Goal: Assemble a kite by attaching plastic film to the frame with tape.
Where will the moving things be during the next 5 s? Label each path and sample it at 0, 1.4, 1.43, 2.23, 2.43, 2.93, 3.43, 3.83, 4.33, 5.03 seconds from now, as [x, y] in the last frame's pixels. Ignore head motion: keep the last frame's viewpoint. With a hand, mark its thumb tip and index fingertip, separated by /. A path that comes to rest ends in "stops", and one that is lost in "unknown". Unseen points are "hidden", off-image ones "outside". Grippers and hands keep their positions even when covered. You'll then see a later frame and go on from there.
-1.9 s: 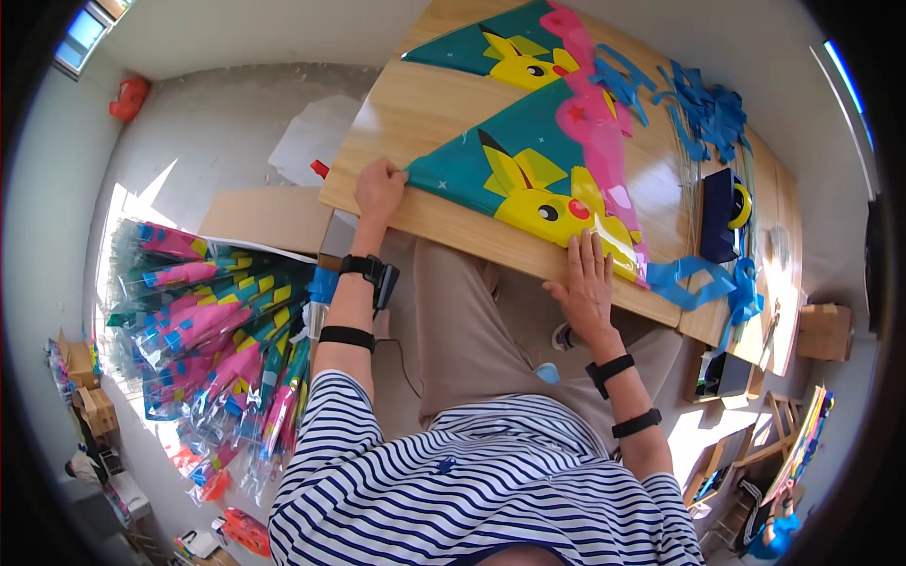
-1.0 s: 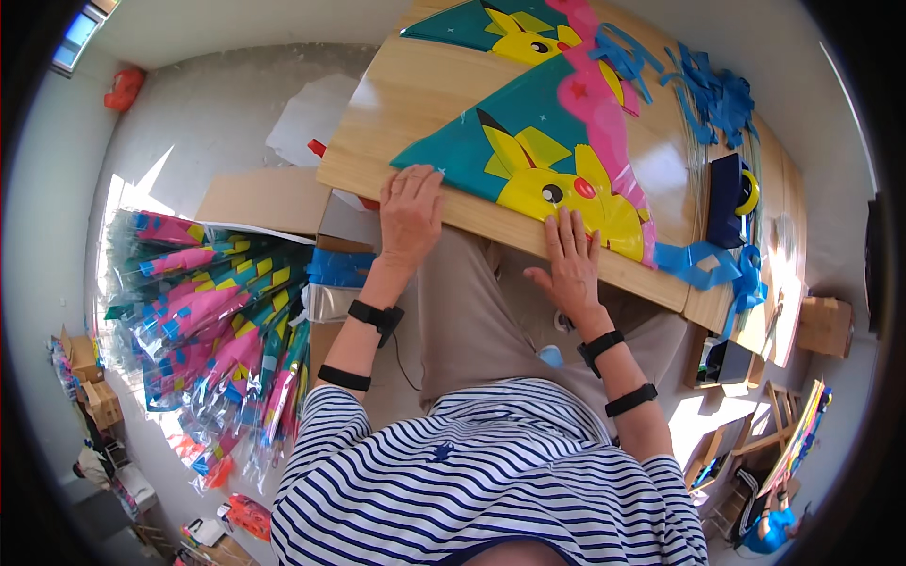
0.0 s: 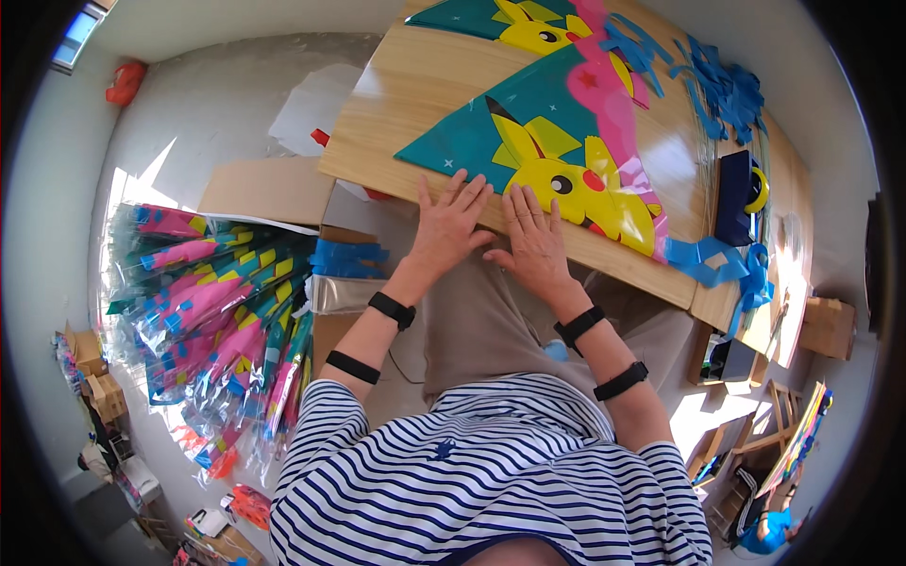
left hand: [491, 237]/[487, 188] [456, 220]/[439, 171] [450, 217]/[431, 169] [461, 209]/[457, 174] [468, 214]/[467, 181] [469, 218]/[466, 184] [456, 181]/[464, 178] [450, 189]/[460, 185] [492, 233]/[514, 212] [494, 236]/[513, 214]
right hand: [492, 256]/[511, 193] [474, 242]/[488, 185] [474, 242]/[488, 185] [469, 236]/[484, 183] [482, 233]/[501, 181] [512, 249]/[532, 201] [519, 242]/[533, 200] [516, 250]/[530, 208] [509, 264]/[526, 215] [560, 278]/[588, 236]

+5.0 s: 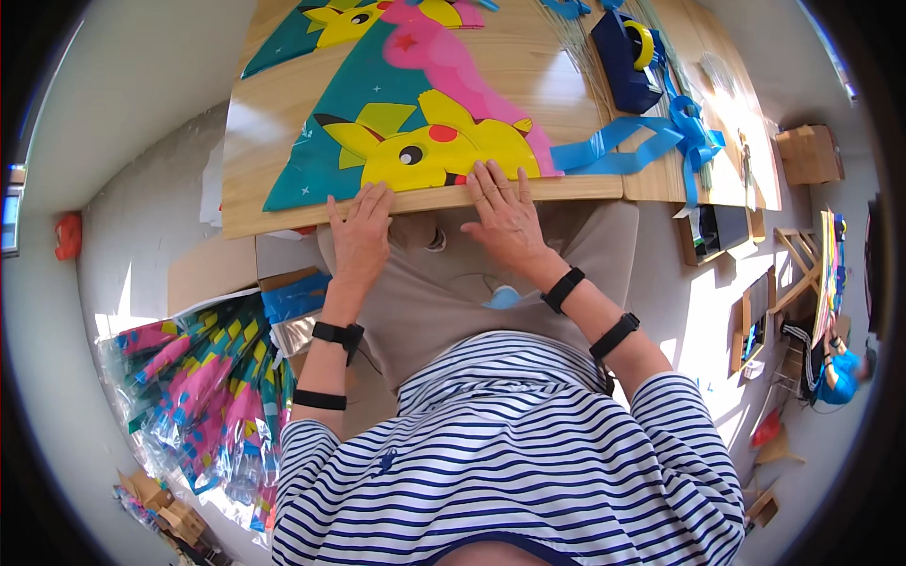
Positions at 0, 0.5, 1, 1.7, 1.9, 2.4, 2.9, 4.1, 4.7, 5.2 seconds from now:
teal and pink Pikachu kite film: [396, 125] [402, 121] [408, 122] [406, 120] [408, 120] [411, 120] [411, 121] stops
long blue ribbon tail: [658, 136] [658, 136] [658, 136] [663, 134] [664, 137] [666, 137] [667, 138] [649, 173] [660, 171] [661, 161]
left hand: [385, 221]/[390, 192] [445, 208]/[447, 177] [472, 211]/[465, 179] [473, 215]/[467, 179] [473, 217]/[469, 181] [474, 218]/[470, 183] [516, 189]/[520, 180] [518, 186]/[509, 183] stops
right hand: [468, 229]/[472, 177] [476, 229]/[484, 175] [503, 224]/[519, 174] [569, 157]/[574, 151] [572, 158]/[578, 156] [573, 163]/[579, 160] [570, 162]/[578, 160] [675, 178]/[677, 165] [665, 184]/[667, 189] [665, 170]/[670, 175]

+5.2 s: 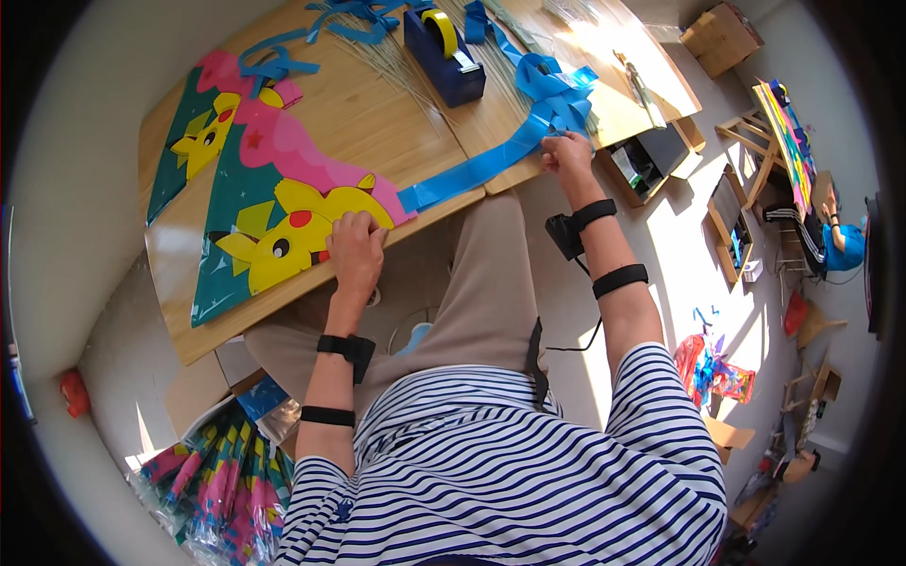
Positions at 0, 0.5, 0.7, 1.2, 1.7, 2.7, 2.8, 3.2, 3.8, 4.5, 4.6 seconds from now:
long blue ribbon tail: [538, 127] [533, 128] [531, 128] [537, 136] [537, 146] [550, 118] [549, 113] [546, 137] [532, 144] stops
right hand: [541, 136]/[550, 138] [539, 114]/[543, 134] [520, 128]/[535, 142] [540, 137]/[542, 137] [545, 140]/[545, 143] [584, 102]/[586, 108] [583, 95]/[585, 100] [581, 127]/[582, 134] [441, 214]/[437, 181] [428, 269]/[409, 209] [429, 269]/[410, 208]

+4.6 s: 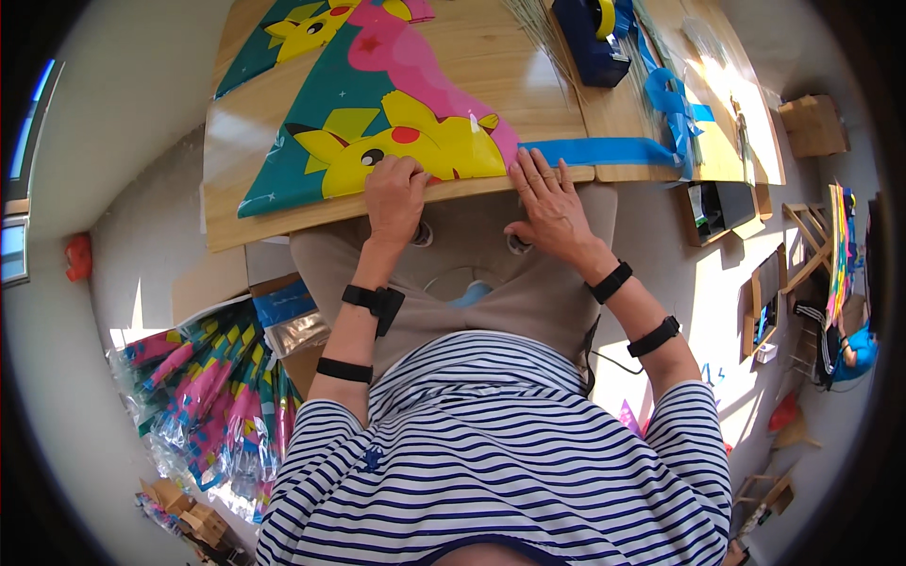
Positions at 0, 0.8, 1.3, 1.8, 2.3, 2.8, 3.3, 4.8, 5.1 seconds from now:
long blue ribbon tail: [644, 149] [644, 149] [644, 149] [644, 149] [644, 149] [654, 150] [657, 135] [551, 66] [463, 135]
left hand: [424, 175]/[415, 175] [430, 180]/[420, 176] [367, 223]/[341, 194] [381, 211]/[365, 177] [475, 205]/[477, 174] [476, 209]/[473, 178] [474, 211]/[473, 179] [477, 192]/[462, 149] [436, 156]/[422, 140]
right hand: [511, 230]/[515, 164] [482, 232]/[477, 166] [493, 235]/[481, 165] [487, 236]/[478, 168] [499, 217]/[500, 164] [648, 148]/[654, 159] [665, 137]/[671, 147] [469, 90]/[470, 54] [370, 150]/[359, 120]

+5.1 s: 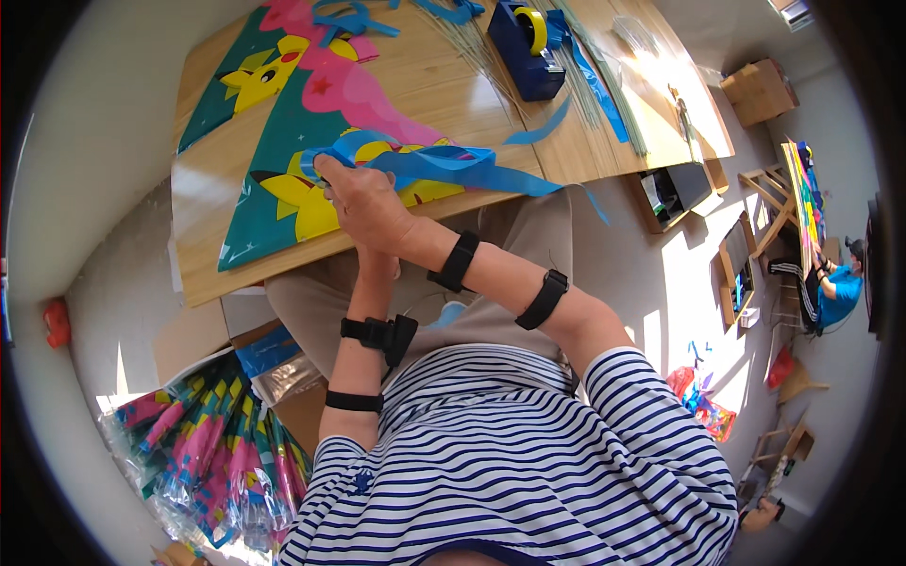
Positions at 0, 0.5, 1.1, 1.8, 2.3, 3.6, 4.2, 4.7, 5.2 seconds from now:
long blue ribbon tail: [418, 164] [410, 119] [252, 221] [315, 202] [304, 204] [282, 232] [270, 246] [297, 235] [295, 234]
left hand: [395, 188]/[379, 175] [374, 190]/[377, 180] [366, 183]/[355, 175] [349, 182]/[350, 172] [313, 190]/[318, 187] [159, 256]/[162, 253] [149, 306]/[140, 313] [253, 248]/[242, 240] [251, 252]/[239, 247]
right hand: [333, 189]/[320, 161] [448, 36]/[439, 22] [315, 229]/[307, 211] [492, 169]/[488, 166] [481, 185]/[483, 178] [491, 200]/[491, 174] stops

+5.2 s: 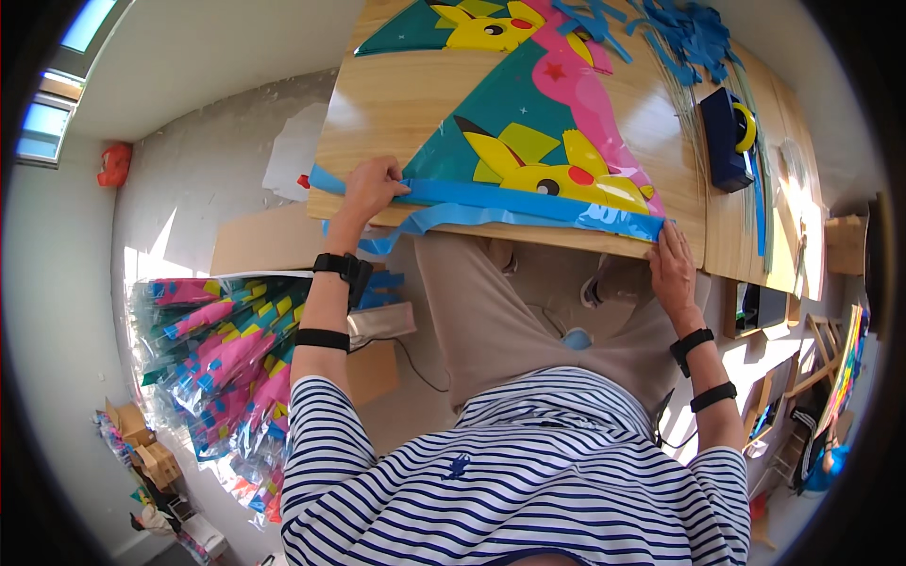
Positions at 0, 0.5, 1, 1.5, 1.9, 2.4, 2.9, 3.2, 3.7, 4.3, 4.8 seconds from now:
long blue ribbon tail: [481, 201] [489, 222] [494, 226] [495, 228] [481, 211] [493, 197] [505, 204] [504, 203] [507, 203] [521, 206] [539, 206]
left hand: [405, 191]/[394, 180] [388, 232]/[383, 218] [396, 242]/[388, 233] [399, 245]/[395, 234] [358, 211]/[346, 204] [375, 186]/[360, 179] [372, 189]/[358, 182] [374, 187]/[368, 178] [388, 183]/[398, 177] [510, 229]/[510, 210] [506, 235]/[504, 206]
right hand: [655, 253]/[662, 228] [655, 253]/[664, 230] [656, 253]/[663, 230] [655, 254]/[663, 231] [655, 256]/[664, 231] [654, 256]/[663, 231] [653, 254]/[663, 230] [653, 254]/[662, 230] [652, 254]/[662, 231] [649, 254]/[661, 230] [669, 255]/[680, 234]

